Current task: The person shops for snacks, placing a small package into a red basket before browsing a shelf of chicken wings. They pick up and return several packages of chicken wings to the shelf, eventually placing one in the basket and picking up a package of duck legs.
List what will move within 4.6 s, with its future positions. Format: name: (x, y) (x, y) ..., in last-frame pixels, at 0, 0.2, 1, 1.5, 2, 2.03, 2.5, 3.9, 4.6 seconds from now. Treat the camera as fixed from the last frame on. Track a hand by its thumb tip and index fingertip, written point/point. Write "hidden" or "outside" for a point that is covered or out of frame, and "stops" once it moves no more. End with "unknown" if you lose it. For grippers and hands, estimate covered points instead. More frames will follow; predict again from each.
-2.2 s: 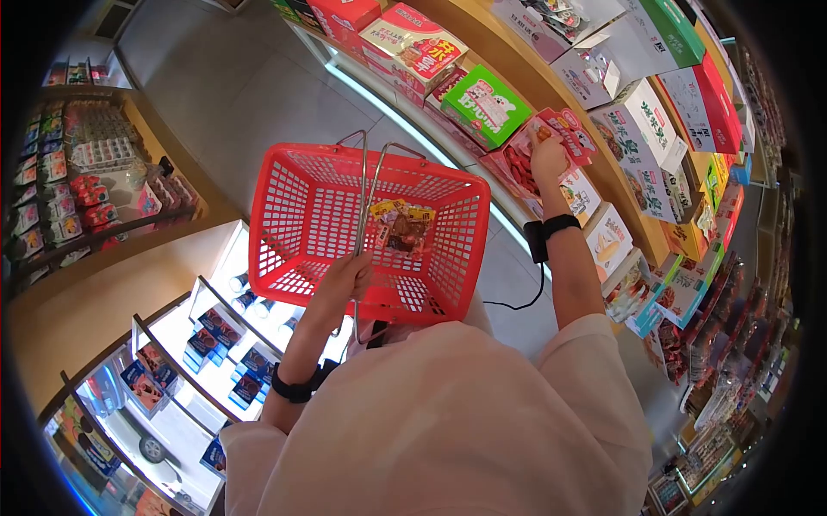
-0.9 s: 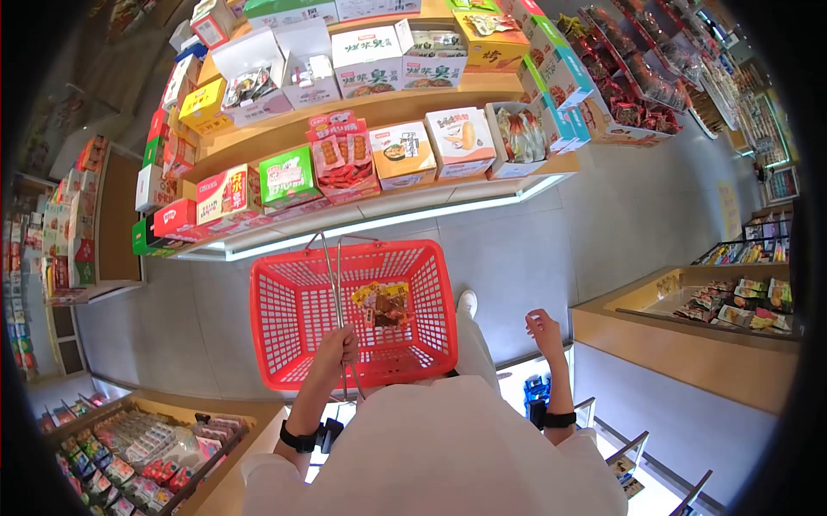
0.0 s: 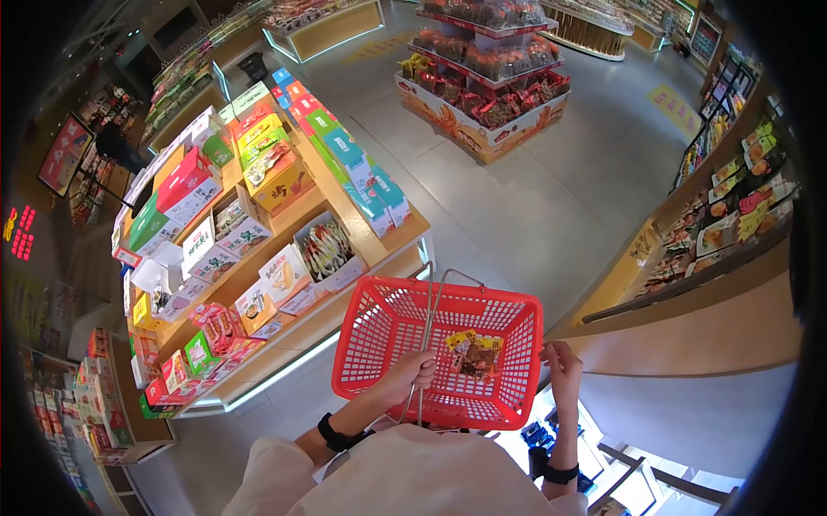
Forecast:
red shopping basket: (437, 353) (478, 319) (544, 153) (520, 134) (485, 86) (483, 84) (441, 43) (337, 25) (331, 16)
yellow chicken wing package: (481, 356) (515, 331) (566, 156) (539, 100) (496, 57) (493, 55) (452, 64) (363, 49) (345, 12)
yellow chicken wing package: (460, 348) (497, 321) (554, 154) (530, 101) (489, 59) (486, 56) hidden hidden (338, 13)
small dark snack packet with orange ends: (470, 370) (503, 343) (564, 167) (544, 108) (497, 63) (495, 61) hidden hidden (338, 14)
left hand: (434, 352)/(420, 366) (488, 311)/(473, 323) (541, 148)/(539, 152) (527, 106)/(536, 109) (482, 65)/(487, 65) (480, 63)/(484, 64) (447, 43)/(447, 44) (350, 20)/(347, 21) (331, 16)/(331, 16)
right hand: (550, 348)/(547, 347) (650, 304)/(638, 301) (680, 75)/(668, 74) (567, 144)/(567, 141) (538, 102)/(538, 99) (536, 98)/(536, 96) (458, 60)/(460, 61) (365, 46)/(367, 46) (352, 9)/(353, 9)

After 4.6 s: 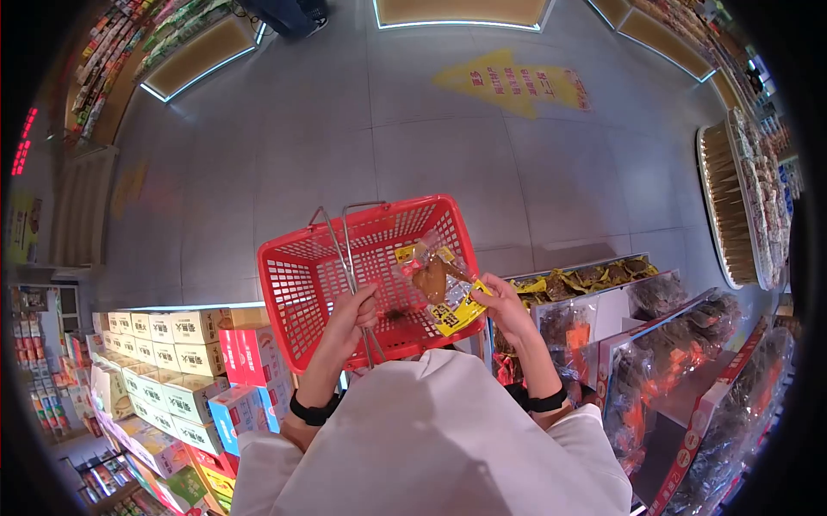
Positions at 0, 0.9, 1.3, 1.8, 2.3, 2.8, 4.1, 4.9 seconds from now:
red shopping basket: (368, 284) (485, 20) outside outside outside outside outside outside
yellow chicken wing package: (439, 286) (519, 53) (541, 2) outside outside outside outside outside
yellow chicken wing package: (408, 266) (513, 18) outside outside outside outside outside outside
small dark snack packet with orange ends: (395, 315) (496, 24) outside outside outside outside outside outside
left hand: (372, 284)/(367, 298) (495, 16)/(496, 20) outside outside outside outside outside outside
right hand: (474, 291)/(475, 289) (539, 46)/(537, 47) outside outside outside outside outside outside

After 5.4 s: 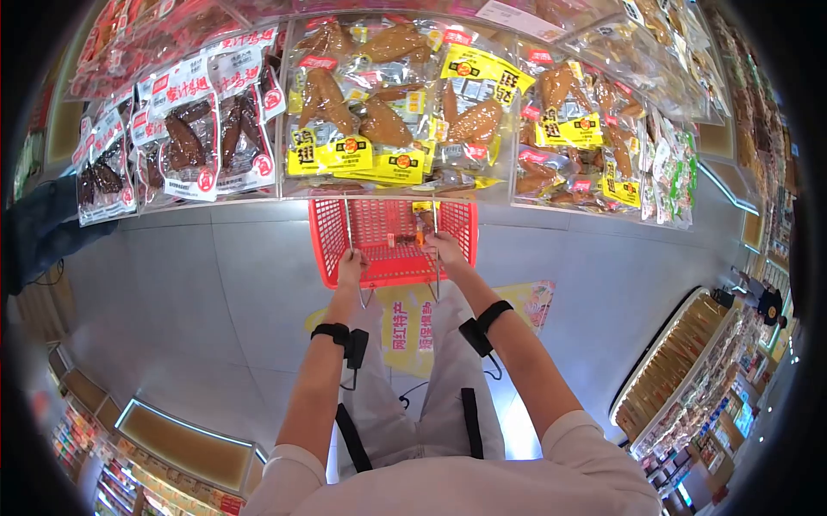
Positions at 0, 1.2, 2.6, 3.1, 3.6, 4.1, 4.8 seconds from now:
yellow chicken wing package: (327, 116) (327, 116) (338, 116) (369, 104) (497, 196) (508, 190) (405, 116)
yellow chicken wing package: (388, 130) (388, 130) hidden hidden (384, 125) (313, 119) (329, 125)
left hand: (358, 247)/(365, 255) (348, 244)/(345, 235) (361, 154)/(314, 89) (310, 163)/(277, 124) (359, 122)/(338, 116) (278, 118)/(272, 125) (332, 151)/(328, 66)
right hand: (426, 236)/(427, 238) (455, 237)/(461, 233) (366, 117)/(379, 108) (401, 107)/(412, 87) (522, 210)/(531, 192) (534, 206)/(541, 189) (444, 113)/(444, 94)

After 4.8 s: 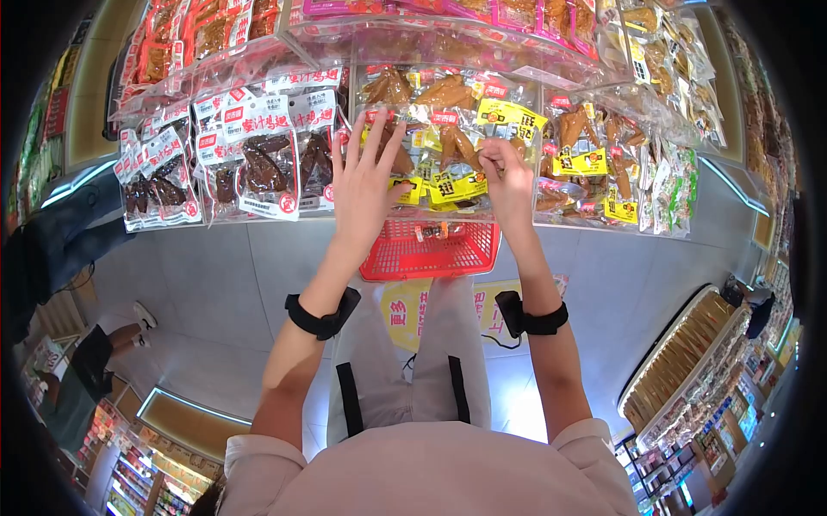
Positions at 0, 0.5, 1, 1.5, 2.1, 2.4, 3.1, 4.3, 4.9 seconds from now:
yellow chicken wing package: (510, 130) (510, 130) (508, 143) (600, 171) (570, 163) (497, 147) (500, 141) hidden (500, 146)
yellow chicken wing package: (455, 157) (463, 157) (475, 162) (506, 156) (505, 155) (471, 168) (460, 178) hidden hidden
left hand: (401, 187)/(402, 124) (413, 187)/(408, 119) (463, 189)/(489, 138) (500, 167)/(514, 129) (505, 147)/(514, 103) (460, 193)/(477, 135) (446, 178)/(478, 145) (412, 233)/(410, 227) (436, 232)/(434, 219)
right hand: (486, 158)/(486, 145) (502, 155)/(509, 137) (537, 134)/(542, 129) (635, 179)/(635, 174) (603, 164)/(601, 157) (531, 132)/(530, 125) (478, 170)/(485, 137) (460, 214)/(460, 215) (456, 214)/(465, 214)

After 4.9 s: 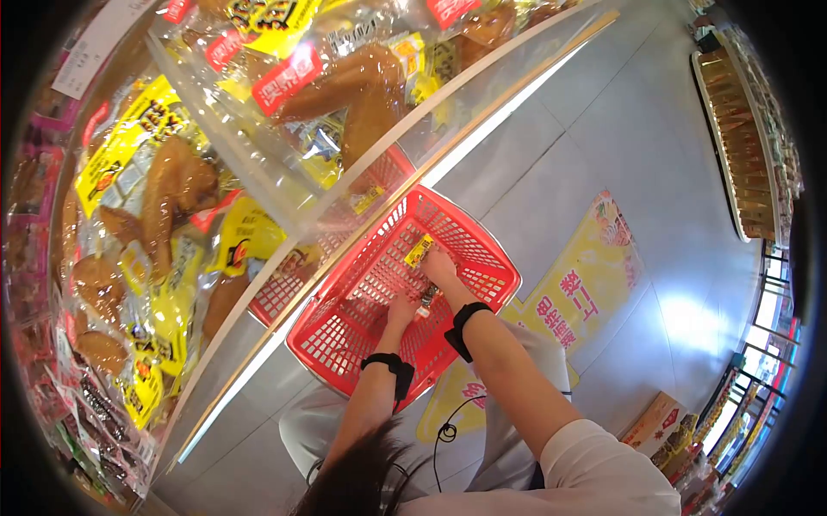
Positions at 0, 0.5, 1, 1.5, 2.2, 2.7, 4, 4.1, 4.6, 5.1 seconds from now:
yellow chicken wing package: (421, 255) (430, 260) (430, 260) (430, 260) (430, 260) (428, 260) (405, 276) (410, 277) (526, 352) hidden
small dark snack packet with orange ends: (428, 297) (428, 297) (428, 297) (428, 297) (428, 297) (426, 293) (377, 322) (375, 321) (369, 501) outside
left hand: (420, 300)/(407, 288) (416, 466)/(426, 439) unknown
right hand: (422, 262)/(433, 249) (466, 356)/(470, 339) unknown

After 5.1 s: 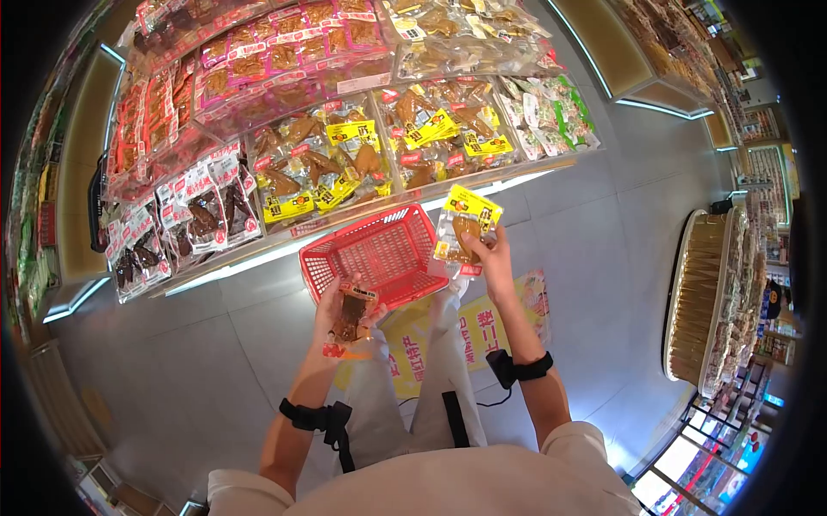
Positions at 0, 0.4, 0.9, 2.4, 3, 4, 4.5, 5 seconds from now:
yellow chicken wing package: (465, 230) (421, 136) (429, 130) (429, 130) (429, 130) (443, 172) (435, 171) (426, 144)
small dark snack packet with orange ends: (350, 320) (402, 252) (417, 143) hidden (378, 149) (422, 202) (411, 200) (394, 197)
yellow chicken wing package: (481, 130) (481, 130) (481, 130) (456, 119) (450, 110) stops
left hand: (339, 279)/(360, 274) (400, 222)/(402, 211) (425, 147)/(417, 124) (426, 110)/(401, 91) (393, 139)/(376, 137) (426, 167)/(423, 169) (419, 175)/(417, 176) (394, 168)/(388, 165)
right hand: (466, 236)/(478, 227) (427, 147)/(442, 139) (471, 134)/(478, 121) (476, 105)/(478, 107) (478, 91)/(485, 93) (463, 195)/(457, 189) (456, 190)/(451, 185) (444, 144)/(446, 145)

